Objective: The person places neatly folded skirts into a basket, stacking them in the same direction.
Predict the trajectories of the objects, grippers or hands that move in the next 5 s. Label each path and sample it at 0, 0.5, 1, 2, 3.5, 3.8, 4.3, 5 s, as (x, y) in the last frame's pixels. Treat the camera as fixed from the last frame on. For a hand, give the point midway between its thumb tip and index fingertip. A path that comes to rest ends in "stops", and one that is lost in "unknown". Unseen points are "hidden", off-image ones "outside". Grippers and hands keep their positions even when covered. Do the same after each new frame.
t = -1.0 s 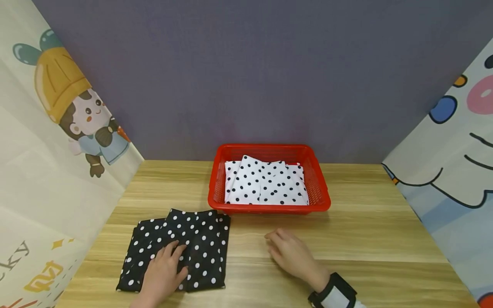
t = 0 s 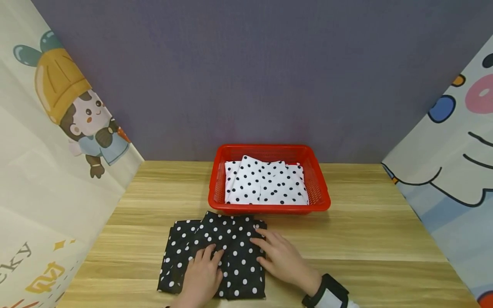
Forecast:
folded black skirt with white polka dots: (216, 257) (235, 256) (249, 258) (267, 260) (268, 260) (269, 260) stops
left hand: (222, 265) (241, 265) (237, 258) (234, 265) (229, 250) (230, 252) (232, 252) (232, 258)
right hand: (255, 252) (265, 256) (279, 261) (298, 264) (311, 249) (311, 250) (310, 250) (314, 252)

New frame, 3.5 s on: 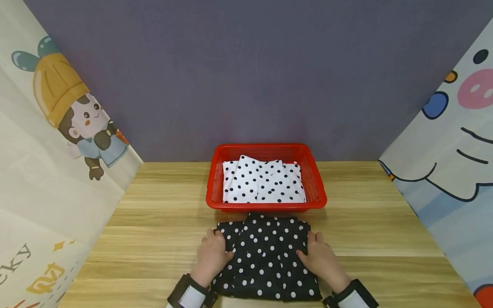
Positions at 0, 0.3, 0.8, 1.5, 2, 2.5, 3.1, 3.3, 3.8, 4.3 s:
folded black skirt with white polka dots: (266, 258) (266, 258) (267, 258) (269, 260) (270, 251) (271, 227) (269, 206) (269, 198) (268, 184) (266, 174)
left hand: (227, 249) (228, 250) (230, 250) (230, 256) (230, 251) (231, 226) (230, 203) (231, 195) (231, 179) (231, 166)
right hand: (308, 246) (308, 247) (307, 247) (311, 249) (315, 244) (316, 222) (313, 199) (312, 190) (308, 173) (304, 161)

